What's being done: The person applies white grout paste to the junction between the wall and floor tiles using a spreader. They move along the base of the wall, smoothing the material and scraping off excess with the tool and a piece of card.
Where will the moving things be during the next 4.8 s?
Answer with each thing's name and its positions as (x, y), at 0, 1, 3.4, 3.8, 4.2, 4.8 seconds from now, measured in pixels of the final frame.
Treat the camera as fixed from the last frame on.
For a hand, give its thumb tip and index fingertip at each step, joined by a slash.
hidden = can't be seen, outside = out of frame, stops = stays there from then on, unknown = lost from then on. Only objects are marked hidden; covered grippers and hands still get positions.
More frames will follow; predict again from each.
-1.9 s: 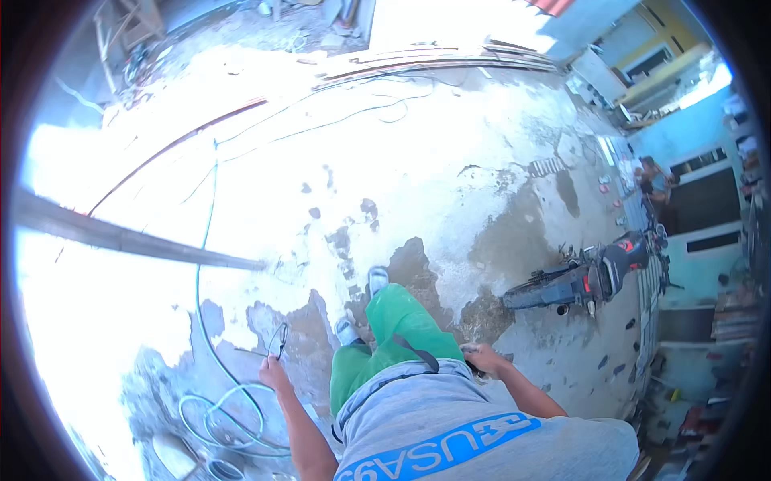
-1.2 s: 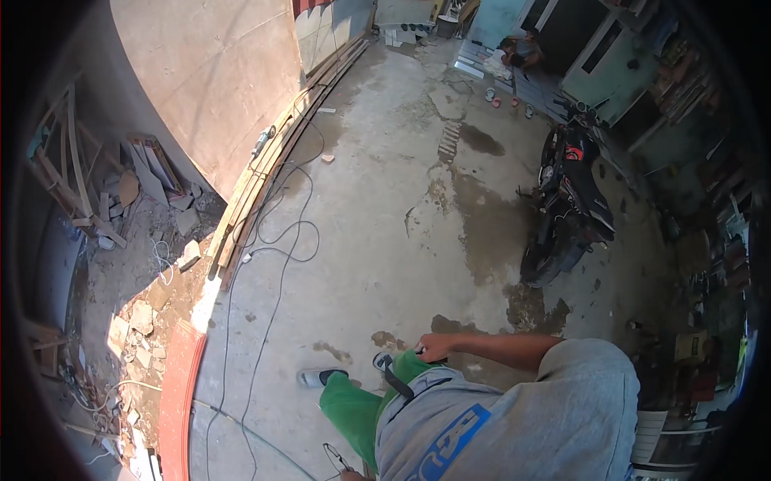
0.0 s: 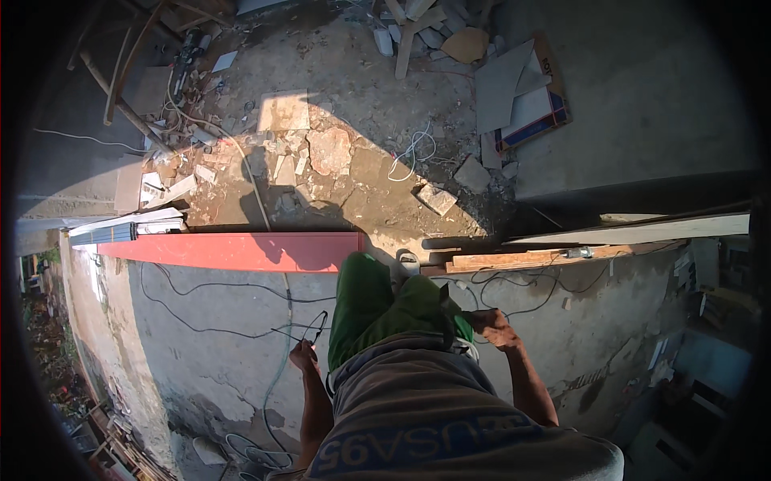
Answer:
black-framed eyeglasses: (316, 327) (259, 4) hidden hidden hidden hidden
left hand: (303, 341)/(309, 341) (245, 7)/(247, 5) unknown
right hand: (491, 327)/(470, 324) outside unknown

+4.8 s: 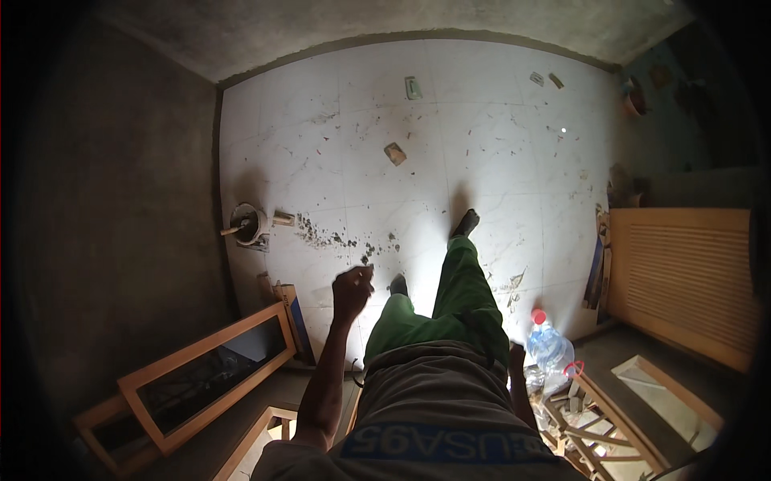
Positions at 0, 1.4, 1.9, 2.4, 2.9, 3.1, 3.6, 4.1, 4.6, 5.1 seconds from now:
small wooden spreader float: (555, 81) (555, 81) (555, 81) (555, 81) (555, 81) (555, 81) (555, 81) (555, 81) (553, 80) (577, 73)
left hand: (367, 270)/(371, 272) (484, 22)/(483, 26) (527, 80)/(524, 81) (571, 64)/(565, 64) (606, 59)/(604, 63) (620, 75)/(616, 78) (618, 82)/(618, 86) (570, 92)/(566, 94) (552, 85)/(541, 79) (574, 75)/(569, 72)
right hand: (503, 342)/(506, 341) (583, 184)/(581, 186) (634, 174)/(631, 175) (638, 149)/(636, 151) (646, 132)/(645, 136) (651, 126)/(649, 131) (652, 131)/(651, 133) (613, 124)/(612, 127) (601, 108)/(604, 105) (574, 76)/(568, 77)

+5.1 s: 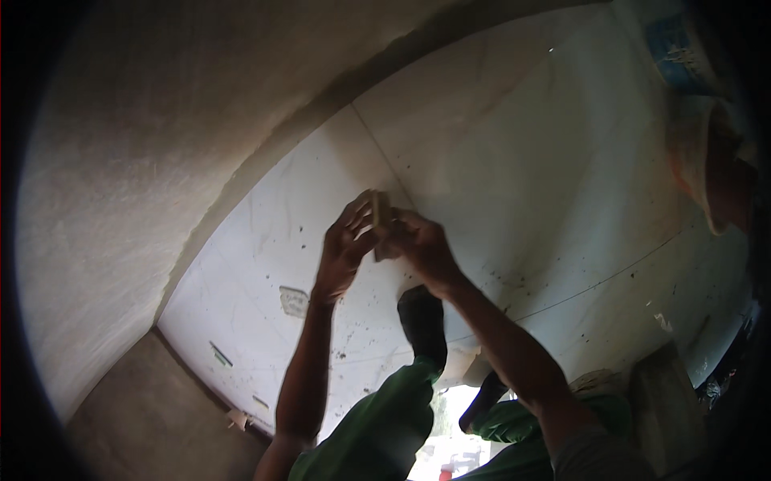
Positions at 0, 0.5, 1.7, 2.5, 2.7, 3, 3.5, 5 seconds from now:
small wooden spreader float: (382, 225) (479, 38) hidden (628, 5) outside outside (603, 6) (537, 10)
left hand: (380, 228)/(372, 193) (365, 242)/(336, 212) (518, 118)/(497, 66) (522, 121)/(501, 67) (514, 115)/(493, 68) (522, 108)/(495, 65) (524, 116)/(503, 71) (508, 110)/(480, 67)
right hand: (384, 229)/(381, 213) (466, 41)/(502, 32) outside/(620, 2) outside/(624, 5) outside outside (592, 8)/(607, 15) (531, 13)/(548, 18)

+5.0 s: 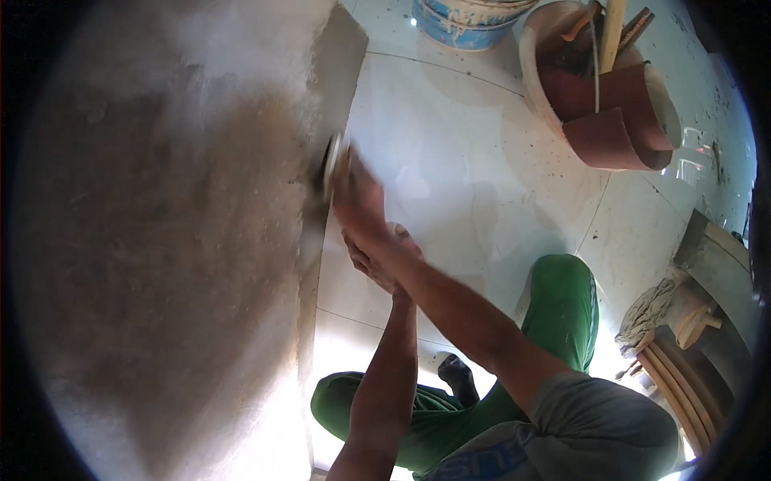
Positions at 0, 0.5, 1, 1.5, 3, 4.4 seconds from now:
small wooden spreader float: (335, 166) (341, 159) (332, 157) (324, 154) (343, 87) (328, 130)
left hand: (398, 229)/(356, 222) (400, 227)/(357, 220) (404, 230)/(356, 225) (409, 226)/(369, 214) (385, 326)/(357, 317) (384, 328)/(356, 319)
right hand: (337, 161)/(352, 136) (344, 152)/(360, 122) (331, 182)/(346, 152) (330, 157)/(339, 130) (341, 101)/(351, 76) (334, 119)/(344, 92)

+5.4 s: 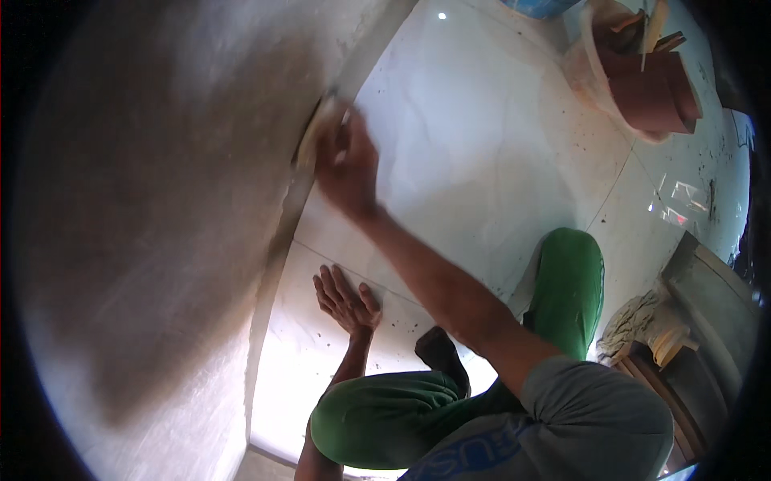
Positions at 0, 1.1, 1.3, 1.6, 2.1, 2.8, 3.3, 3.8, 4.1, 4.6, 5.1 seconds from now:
small wooden spreader float: (320, 126) (346, 114) (347, 103) (362, 77) (316, 200) (375, 223) (375, 223) (386, 195) (407, 228) (404, 253) (397, 66)
left hand: (364, 285)/(335, 268) (365, 278)/(337, 262) (366, 281)/(337, 265) (368, 280)/(337, 265) (366, 281)/(336, 265) (365, 280)/(336, 264) (368, 279)/(341, 262) (364, 271)/(333, 259) (401, 321)/(371, 314) (357, 344)/(335, 350) (316, 324)/(296, 327)
right hand: (332, 130)/(347, 109) (350, 100)/(362, 78) (348, 103)/(360, 80) (369, 78)/(375, 60) (326, 177)/(332, 157) (346, 163)/(356, 115) (309, 175)/(349, 105) (376, 242)/(368, 209) (409, 256)/(399, 237) (401, 282)/(388, 262) (379, 77)/(382, 66)

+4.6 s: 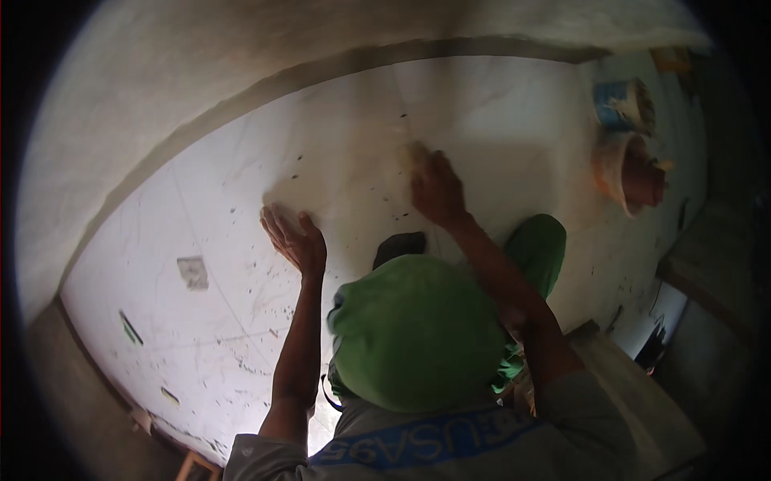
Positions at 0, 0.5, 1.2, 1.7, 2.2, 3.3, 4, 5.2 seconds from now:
small wooden spreader float: (417, 164) (521, 69) (477, 67) (336, 94) (291, 107) (539, 64) (465, 53) (540, 45)
left hand: (300, 213)/(271, 205) (287, 158)/(262, 147) (289, 157)/(262, 148) (288, 158)/(260, 149) (286, 160)/(258, 155) (284, 158)/(253, 152) (279, 159)/(248, 155) (272, 160)/(242, 155)
right hand: (417, 172)/(427, 147) (523, 61)/(520, 60) (474, 65)/(476, 61) (359, 84)/(385, 76) (318, 89)/(346, 83) (545, 64)/(548, 64) (487, 53)/(501, 56) (533, 47)/(537, 47)

